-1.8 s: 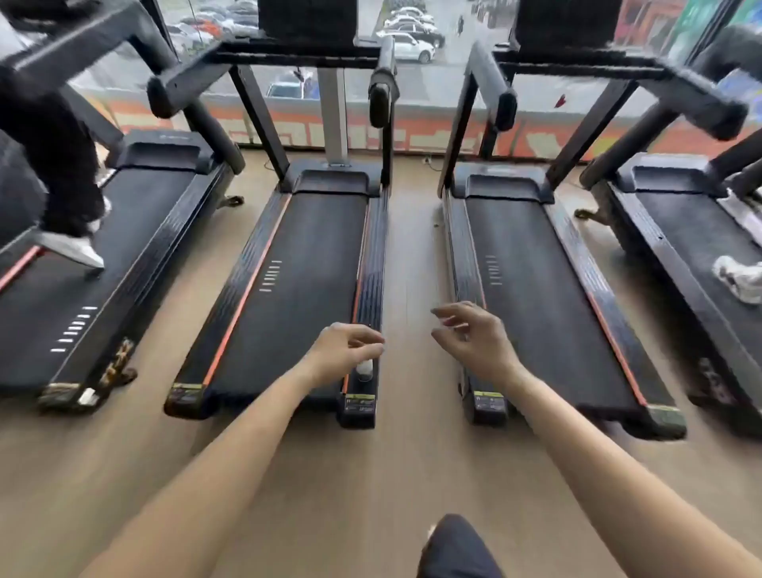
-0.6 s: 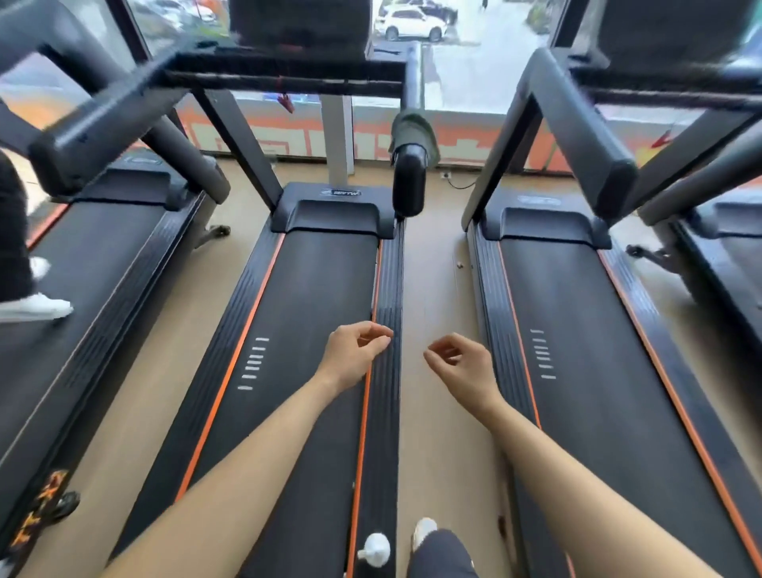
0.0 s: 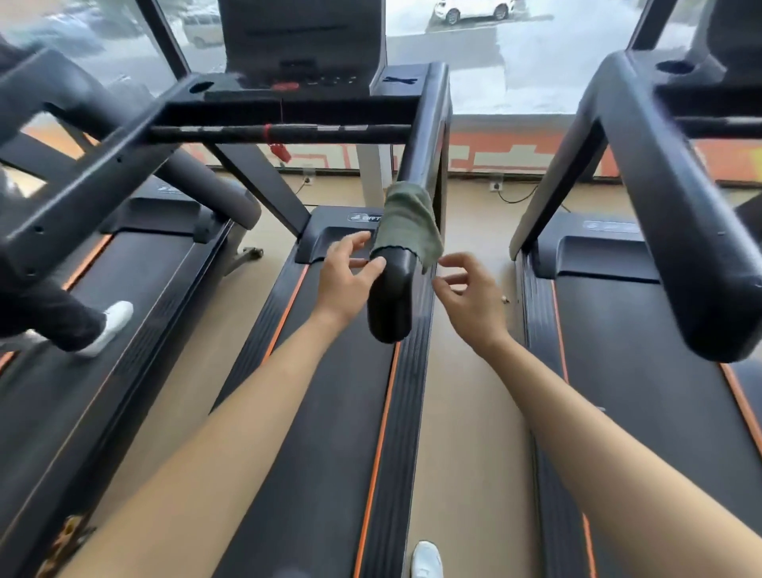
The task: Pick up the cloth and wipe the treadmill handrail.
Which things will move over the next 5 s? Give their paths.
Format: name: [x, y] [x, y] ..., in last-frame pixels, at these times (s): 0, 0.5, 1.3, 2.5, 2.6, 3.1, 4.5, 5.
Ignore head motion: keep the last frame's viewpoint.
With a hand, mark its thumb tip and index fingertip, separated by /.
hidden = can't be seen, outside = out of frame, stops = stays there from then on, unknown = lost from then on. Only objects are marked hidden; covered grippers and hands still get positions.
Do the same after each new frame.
green cleaning cloth: [408, 222] [405, 207] [395, 290] [403, 247] [402, 241] [411, 196] [425, 104] [428, 91]
left hand: [380, 259]/[372, 238] [367, 211]/[370, 213] [364, 258]/[359, 244] [395, 222]/[406, 194] [394, 215]/[407, 188] [398, 182]/[412, 171] [412, 84]/[421, 82] [419, 75]/[435, 73]
right hand: [437, 278]/[440, 266] [438, 220]/[437, 220] [428, 259]/[433, 244] [382, 229]/[416, 222] [382, 225]/[418, 217] [387, 184]/[428, 185] [416, 106]/[440, 88] [421, 94]/[441, 78]

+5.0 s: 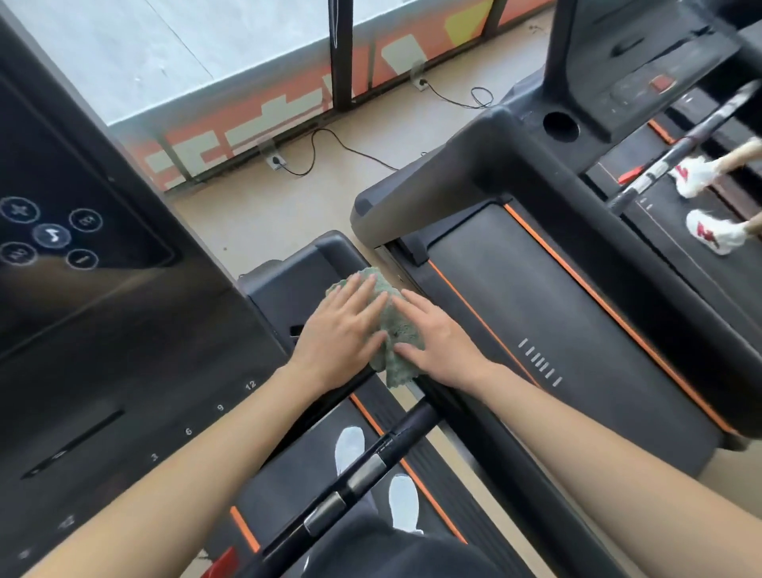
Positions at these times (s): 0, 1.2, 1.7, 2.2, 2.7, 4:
green cleaning cloth: [388, 322] [352, 330] [342, 308] [340, 276] [371, 323] [387, 329]
left hand: [382, 330]/[381, 293] [366, 387]/[340, 342] [338, 326]/[314, 289] [337, 274]/[321, 233] [376, 372]/[358, 323] [385, 333]/[393, 289]
right hand: [397, 345]/[393, 295] [386, 382]/[370, 340] [358, 331]/[351, 290] [351, 289]/[350, 246] [400, 371]/[393, 324] [400, 350]/[412, 303]

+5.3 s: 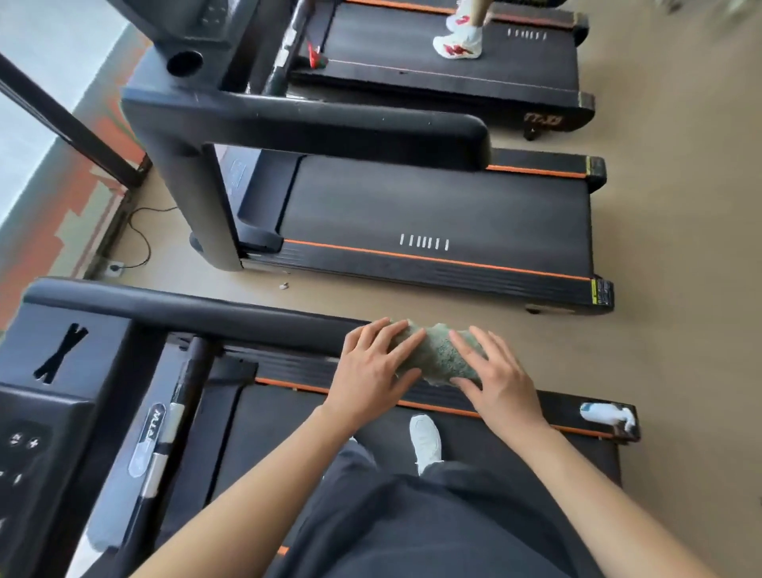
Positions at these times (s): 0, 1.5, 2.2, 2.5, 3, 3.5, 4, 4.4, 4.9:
green cleaning cloth: [436, 353] [463, 353] [423, 346] [368, 335] [273, 323] [193, 311] [171, 306] [258, 320] [361, 335]
left hand: [418, 370]/[418, 331] [471, 333]/[451, 332] [407, 339]/[415, 329] [351, 332]/[361, 322] [254, 319]/[269, 309] [173, 305]/[190, 300] [151, 306]/[166, 297] [234, 328]/[247, 306] [336, 347]/[352, 321]
right hand: [455, 387]/[453, 334] [481, 342]/[484, 339] [429, 335]/[429, 331] [374, 324]/[374, 322] [277, 316]/[283, 309] [203, 306]/[210, 301] [182, 303]/[188, 299] [269, 327]/[267, 304] [376, 345]/[373, 316]

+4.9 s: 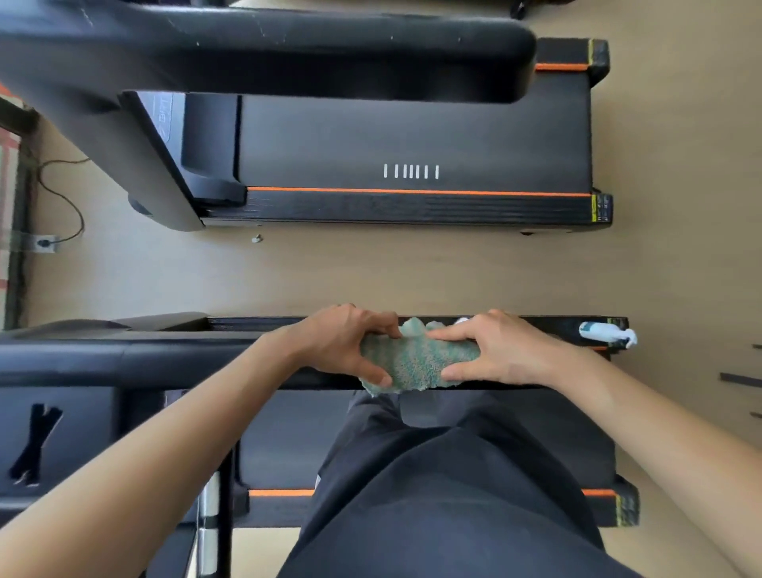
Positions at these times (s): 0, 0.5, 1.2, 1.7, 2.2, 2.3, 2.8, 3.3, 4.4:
green cleaning cloth: [416, 359] [515, 355] [523, 344] [452, 340] [349, 339] [326, 338] [238, 338] [189, 352] [381, 376]
left hand: [390, 382]/[397, 337] [495, 377]/[492, 336] [510, 343]/[512, 331] [426, 342]/[435, 339] [321, 339]/[343, 334] [297, 338]/[323, 334] [200, 341]/[234, 328] [159, 372]/[183, 335] [387, 408]/[340, 381]
right hand: [441, 376]/[423, 329] [544, 375]/[522, 328] [543, 333]/[528, 329] [474, 337]/[461, 336] [374, 338]/[360, 333] [352, 340]/[339, 334] [263, 339]/[255, 332] [217, 355]/[210, 332] [430, 382]/[397, 351]

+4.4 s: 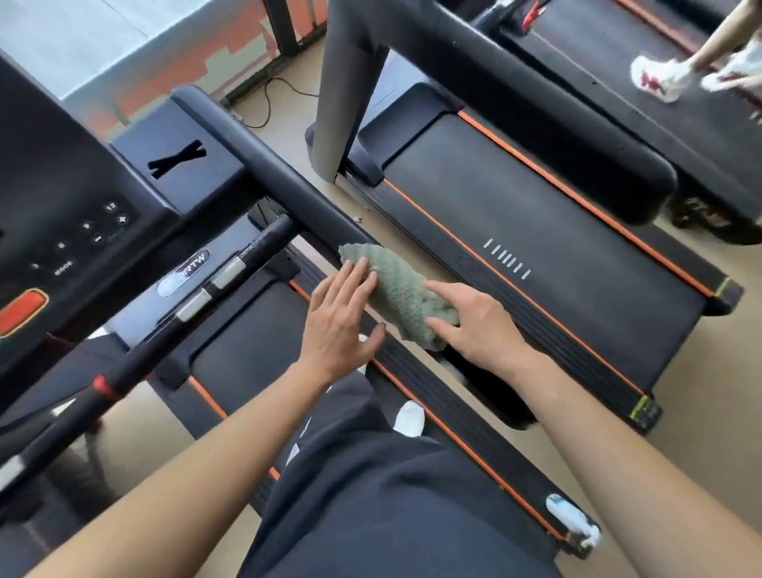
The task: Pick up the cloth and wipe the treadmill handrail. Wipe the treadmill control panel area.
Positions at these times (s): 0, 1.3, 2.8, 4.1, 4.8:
green cleaning cloth: [399, 292] [339, 251] [554, 469] [512, 428] [431, 364]
left hand: [381, 322]/[370, 273] [355, 277]/[334, 264] [560, 476]/[542, 447] [463, 395]/[502, 395] [395, 339]/[432, 342]
right hand: [428, 322]/[424, 284] [362, 277]/[332, 251] [582, 466]/[563, 454] [494, 384]/[485, 334] [476, 383]/[486, 335]

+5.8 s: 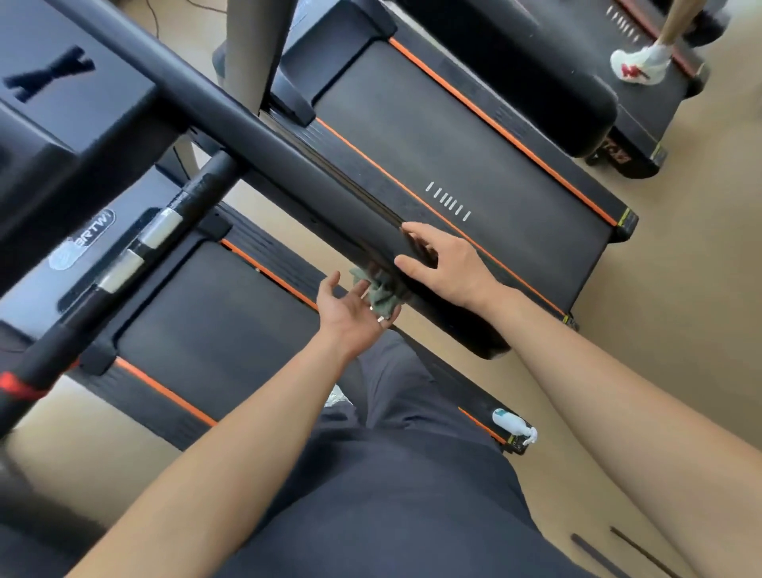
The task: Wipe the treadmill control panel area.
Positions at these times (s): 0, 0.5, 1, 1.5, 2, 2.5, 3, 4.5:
green cleaning cloth: [379, 293] [298, 234] [292, 232] [359, 284] [271, 209] [337, 263] [388, 302] [391, 286]
left hand: [345, 271]/[376, 277] [279, 236]/[293, 220] [287, 243]/[291, 215] [345, 283]/[357, 272] [271, 207]/[284, 196] [329, 254]/[345, 247] [359, 284]/[382, 287] [388, 291]/[388, 292]
right hand: [398, 262]/[404, 228] [331, 215]/[331, 170] [329, 215]/[332, 166] [330, 213]/[332, 165] [329, 214]/[330, 164] [330, 216]/[332, 172] [453, 276]/[451, 263] [410, 281]/[401, 240]

